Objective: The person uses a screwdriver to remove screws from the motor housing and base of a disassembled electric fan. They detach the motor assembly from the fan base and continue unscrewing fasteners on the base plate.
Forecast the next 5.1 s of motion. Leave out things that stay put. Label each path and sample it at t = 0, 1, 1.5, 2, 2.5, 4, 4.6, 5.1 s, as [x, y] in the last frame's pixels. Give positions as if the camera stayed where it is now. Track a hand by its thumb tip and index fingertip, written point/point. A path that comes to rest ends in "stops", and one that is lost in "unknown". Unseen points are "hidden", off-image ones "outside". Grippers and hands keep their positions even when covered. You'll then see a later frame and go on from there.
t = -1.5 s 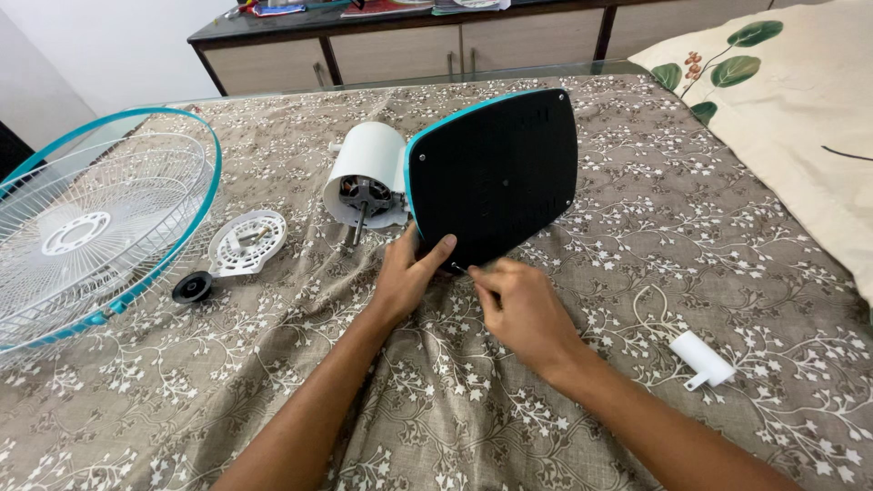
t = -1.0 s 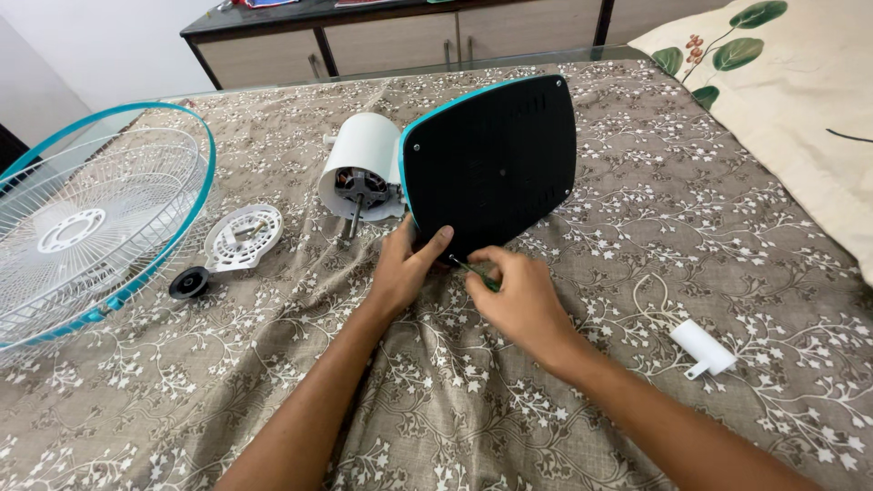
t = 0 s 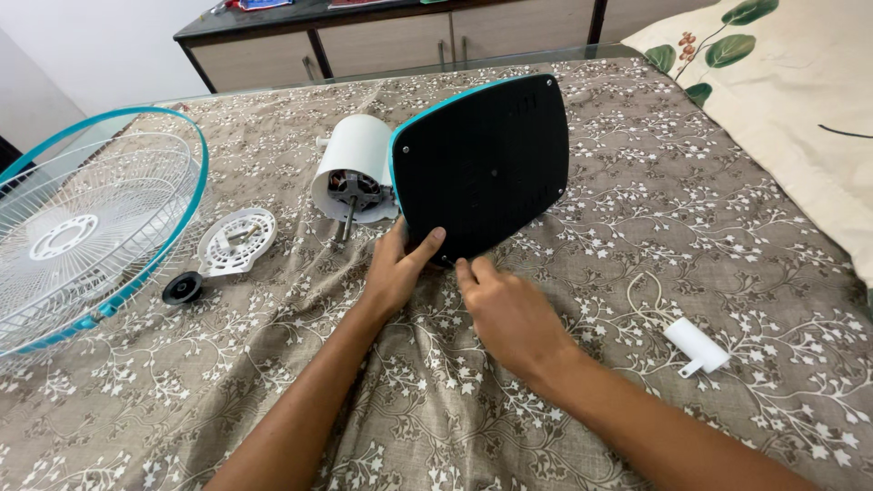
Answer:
green-handled screwdriver: [457, 267] [459, 265] [487, 285] [470, 272] [470, 273] [470, 273] [478, 282] [464, 270]
right hand: [488, 288]/[465, 255] [485, 292]/[470, 261] [475, 272]/[464, 279] [470, 283]/[466, 268] [475, 277]/[470, 281] [472, 283]/[464, 266] [477, 286]/[478, 289] [485, 290]/[476, 266]

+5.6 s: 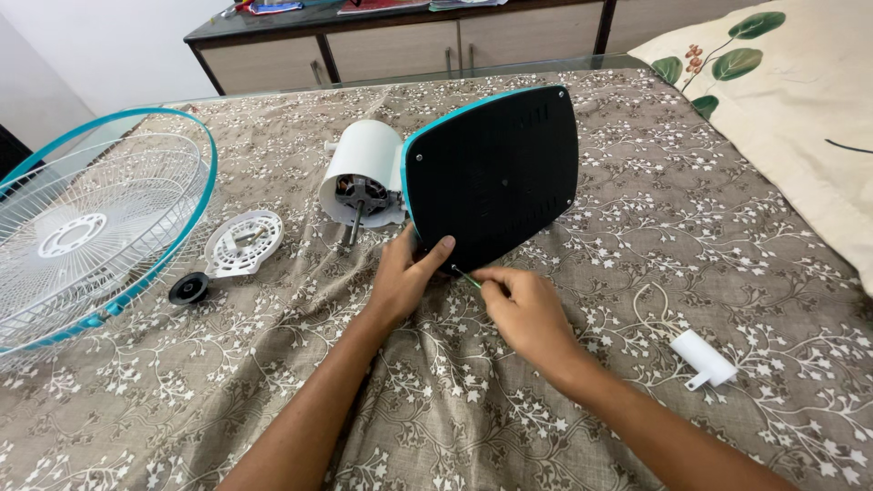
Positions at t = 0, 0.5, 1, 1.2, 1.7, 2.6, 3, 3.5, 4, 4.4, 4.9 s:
right hand: [487, 287]/[474, 279] [477, 306]/[464, 282] [483, 282]/[478, 281] [481, 292]/[473, 284] [473, 293]/[465, 275] [472, 292]/[475, 265] [482, 292]/[476, 279] [493, 291]/[478, 276] [491, 290]/[486, 283] [484, 298]/[476, 285] [485, 284]/[486, 278]

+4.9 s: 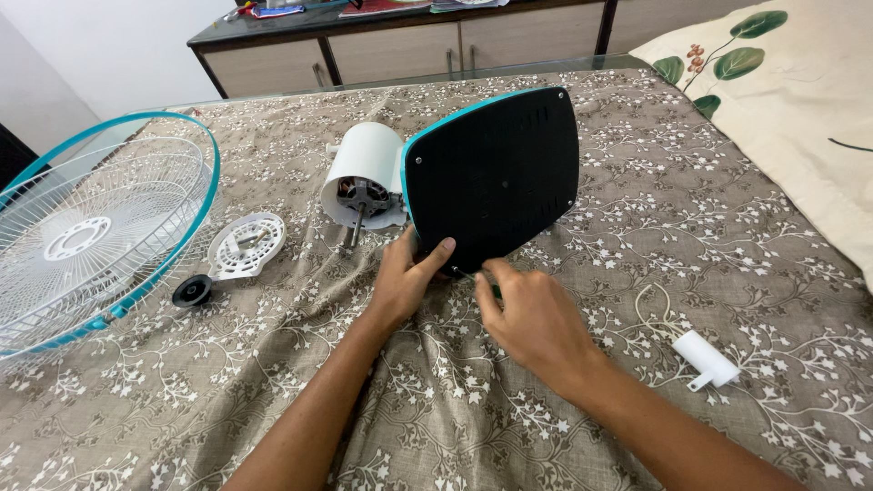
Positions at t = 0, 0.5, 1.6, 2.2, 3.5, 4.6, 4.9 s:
green-handled screwdriver: [484, 284] [471, 277] [472, 278] [487, 285] [485, 287] [498, 271] [498, 270]
small silver screw: [456, 270] [455, 270] [455, 271] [455, 271] [455, 270] [469, 274] [481, 267]
left hand: [451, 239]/[442, 237] [452, 241]/[442, 240] [450, 241]/[442, 240] [452, 242]/[441, 243] [453, 240]/[441, 237] [467, 246]/[451, 233] [475, 247]/[459, 235]

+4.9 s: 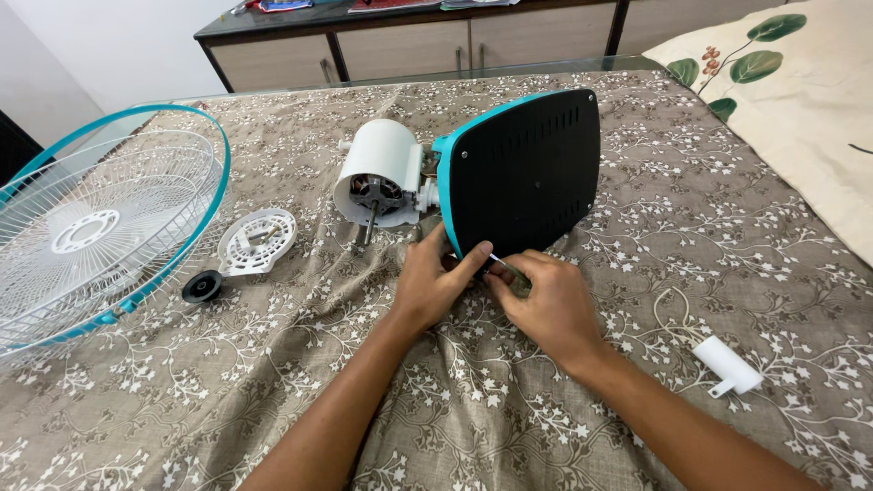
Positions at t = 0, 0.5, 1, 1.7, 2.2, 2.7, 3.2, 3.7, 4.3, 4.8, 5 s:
fan body with black and teal base and white motor: [509, 183] [503, 181] [499, 180] [502, 179] [495, 180] [480, 198] [473, 197] stops
green-handled screwdriver: [513, 270] [538, 254] [765, 210] [759, 217] [772, 201] [586, 247] [583, 261] [583, 261] [586, 258] [575, 243] [583, 250]
small silver screw: [495, 266] [513, 255] hidden hidden hidden hidden hidden hidden hidden hidden hidden
small silver screw: [589, 205] [589, 205] [589, 205] [589, 205] [589, 205] [589, 205] [565, 214] [573, 216] [582, 216] [594, 216] [586, 213]
left hand: [491, 246]/[473, 234] [479, 239]/[465, 216] [472, 242]/[458, 223] [476, 242]/[460, 224] [463, 239]/[455, 219] [428, 224]/[426, 229] [423, 208]/[419, 211] [424, 208]/[421, 221] [433, 212]/[425, 228] [435, 213]/[425, 224] [430, 210]/[425, 221]
right hand: [493, 281]/[494, 268] [524, 267]/[528, 256] [726, 233]/[743, 226] [726, 234]/[733, 226] [750, 203]/[758, 202] [583, 251]/[591, 245] [578, 266]/[590, 263] [583, 267]/[592, 264] [583, 261]/[580, 260] [591, 259]/[585, 240] [586, 256]/[581, 254]

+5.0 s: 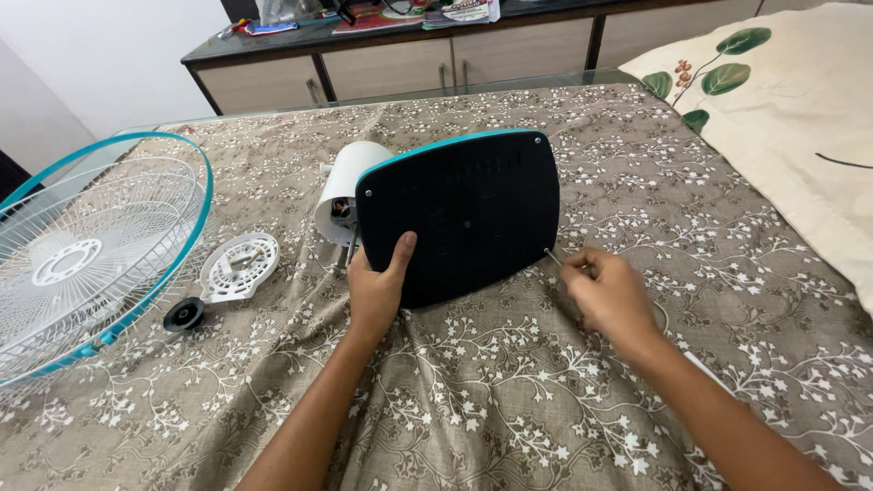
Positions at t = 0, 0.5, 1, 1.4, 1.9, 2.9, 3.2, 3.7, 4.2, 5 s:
green-handled screwdriver: [565, 269] [566, 273] [569, 272] [582, 287] [568, 268] [577, 272] [576, 270] [560, 263] [571, 269] [569, 275]

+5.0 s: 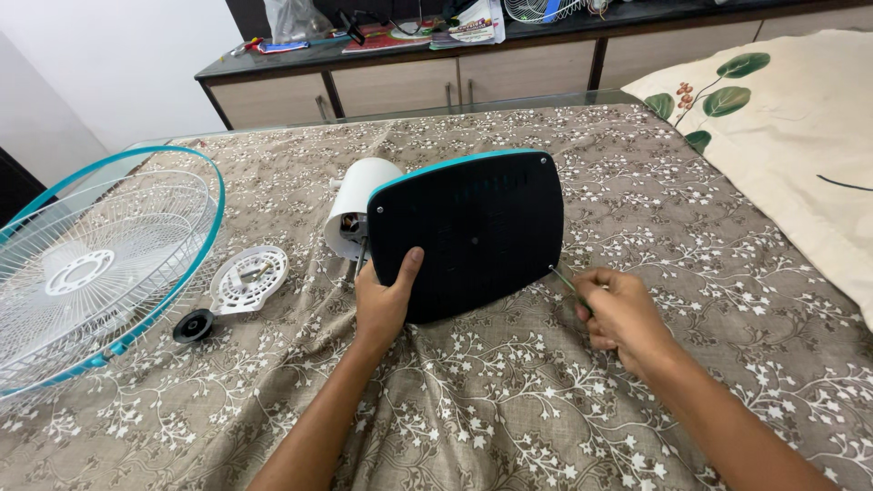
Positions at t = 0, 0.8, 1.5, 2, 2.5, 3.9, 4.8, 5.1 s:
green-handled screwdriver: [576, 292] [580, 288] [579, 285] [584, 287] [577, 286] [562, 273] [579, 284] [575, 289]
right hand: [577, 284]/[565, 284] [576, 288]/[569, 276] [580, 293]/[572, 282] [576, 286]/[570, 270] [579, 292]/[568, 281] [593, 302]/[562, 270] [576, 287]/[559, 272] [574, 298]/[564, 282]

